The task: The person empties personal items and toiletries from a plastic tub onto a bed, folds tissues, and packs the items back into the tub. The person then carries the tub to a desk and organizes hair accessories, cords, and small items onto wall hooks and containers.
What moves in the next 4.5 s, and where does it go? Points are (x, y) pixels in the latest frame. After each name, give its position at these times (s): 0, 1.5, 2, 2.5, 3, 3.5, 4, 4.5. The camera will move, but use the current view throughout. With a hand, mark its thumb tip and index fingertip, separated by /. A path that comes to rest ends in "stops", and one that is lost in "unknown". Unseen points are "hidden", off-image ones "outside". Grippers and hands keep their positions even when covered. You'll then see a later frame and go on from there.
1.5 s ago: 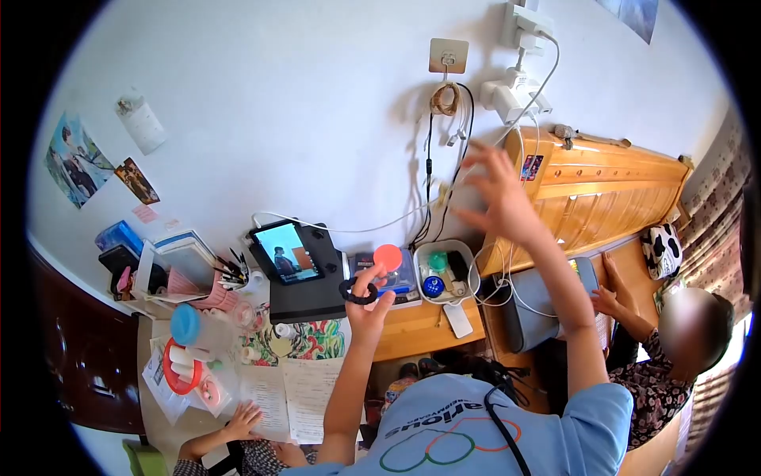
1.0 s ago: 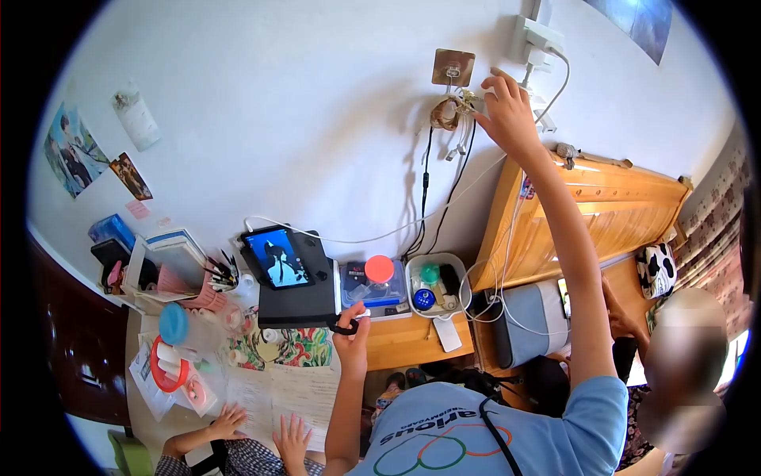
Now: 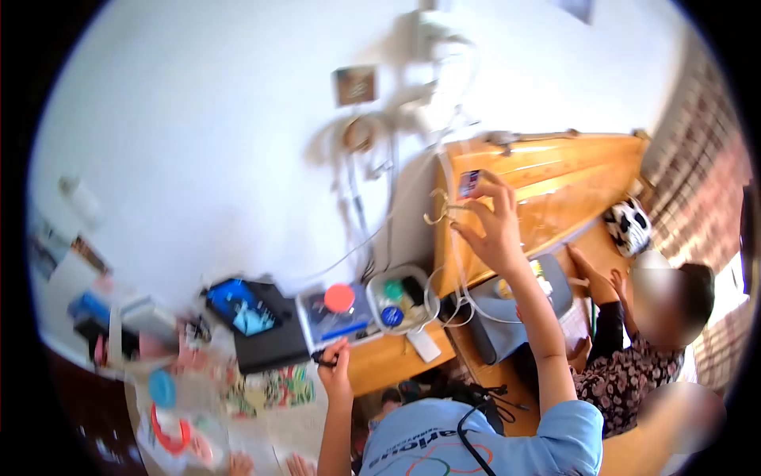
black hair tie: (325, 358) (341, 376) (341, 370) (341, 370) (336, 373) (351, 380) (325, 407) (389, 366)
gold hair claw clip: (441, 208) (466, 95) (508, 141) (487, 130) (491, 131) (396, 363) (393, 373) (474, 357)
left hand: (343, 350)/(342, 342) (360, 369)/(362, 363) (360, 363)/(362, 357) (359, 359)/(362, 353) (353, 362)/(356, 356) (360, 386)/(359, 380) (345, 396)/(348, 391) (399, 368)/(399, 375)
right hand: (460, 225)/(468, 206) (476, 105)/(478, 111) (510, 153)/(514, 155) (494, 137)/(497, 146) (498, 144)/(505, 145) (402, 371)/(404, 335) (404, 388)/(400, 348) (469, 375)/(484, 345)

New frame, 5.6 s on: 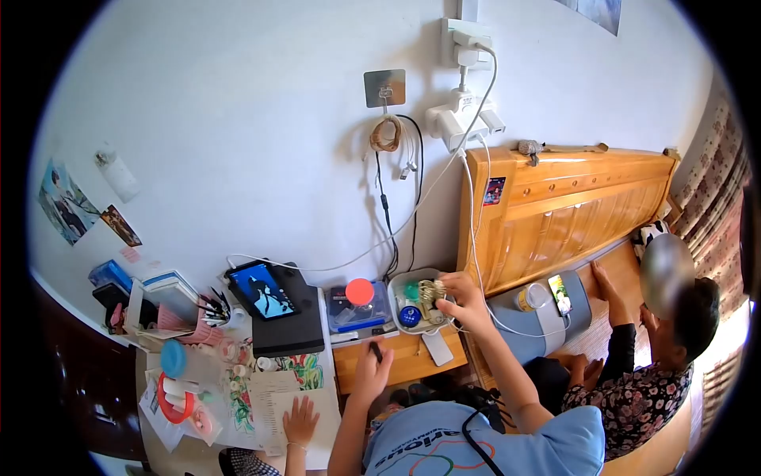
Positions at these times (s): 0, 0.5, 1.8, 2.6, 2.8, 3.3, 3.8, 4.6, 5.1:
black hair tie: (376, 351) (373, 156) (392, 131) (387, 124) stops
gold hair claw clip: (430, 293) (425, 278) (422, 292) (444, 301) (450, 312) (427, 340) (499, 229) (492, 154) (495, 168)
left hand: (387, 349)/(383, 350) (386, 164)/(365, 165) (397, 147)/(402, 112) (398, 334)/(398, 332) (389, 362)/(389, 360) (392, 380)/(390, 377) (382, 351)/(382, 348) (390, 350)/(390, 348) (392, 353)/(392, 350)
right hand: (438, 304)/(442, 288) (435, 283)/(425, 283) (433, 294)/(428, 294) (444, 312)/(456, 299) (452, 323)/(463, 312) (432, 349)/(438, 335) (497, 245)/(511, 232) (493, 165)/(507, 159) (484, 177)/(508, 172)

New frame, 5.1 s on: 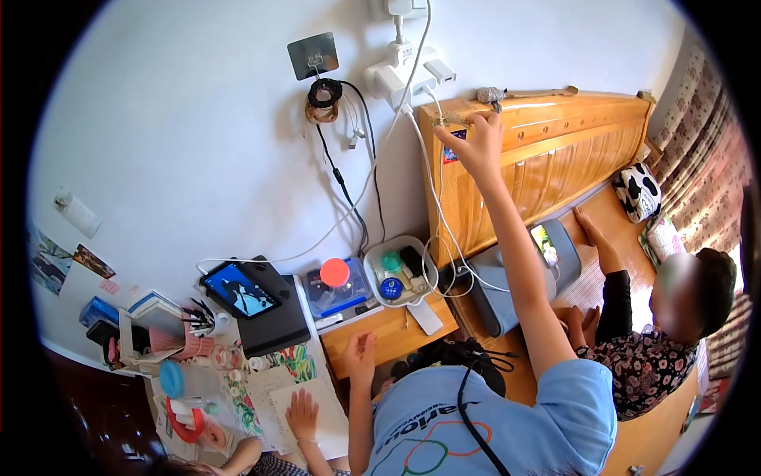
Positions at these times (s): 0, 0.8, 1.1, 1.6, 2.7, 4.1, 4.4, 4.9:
gold hair claw clip: (449, 120) (513, 209) (440, 292) (399, 287) (407, 281) (415, 285) stops
thin gold hairpin: (405, 319) (405, 319) (405, 319) (405, 319) (405, 319) (404, 319) (400, 329) (369, 337)
left hand: (370, 337)/(370, 334) (375, 345)/(375, 341) (372, 352)/(371, 348) (364, 347)/(363, 347) (371, 380)/(370, 380) (376, 381)/(373, 378) (376, 377)/(372, 374) (360, 342)/(361, 338)
right hand: (438, 132)/(466, 123) (503, 226)/(507, 225) (440, 293)/(440, 298) (389, 285)/(402, 292) (392, 283)/(408, 272) (396, 325)/(406, 327) (400, 340)/(405, 342) (379, 336)/(375, 330)

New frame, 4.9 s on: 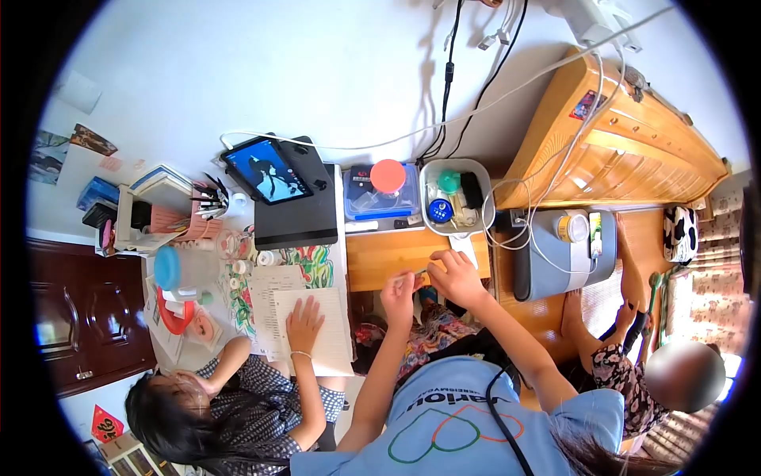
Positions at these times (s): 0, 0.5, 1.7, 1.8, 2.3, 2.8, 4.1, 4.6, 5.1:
thin gold hairpin: (421, 271) (396, 286) (464, 263) (548, 236) (641, 91) (624, 76) (468, 244) (444, 204) (437, 208)
left hand: (409, 275)/(409, 270) (393, 286)/(394, 278) (424, 277)/(422, 269) (433, 271)/(432, 263) (431, 262)/(429, 256) (431, 259)/(428, 252) (415, 280)/(414, 275) (408, 287)/(409, 284) (403, 289)/(405, 287)
right hand: (435, 276)/(434, 268) (421, 288)/(420, 281) (492, 272)/(488, 269) (578, 248)/(573, 241) (672, 113)/(661, 124) (651, 91)/(640, 104) (488, 244)/(481, 253) (453, 204)/(452, 216) (441, 209)/(448, 221)

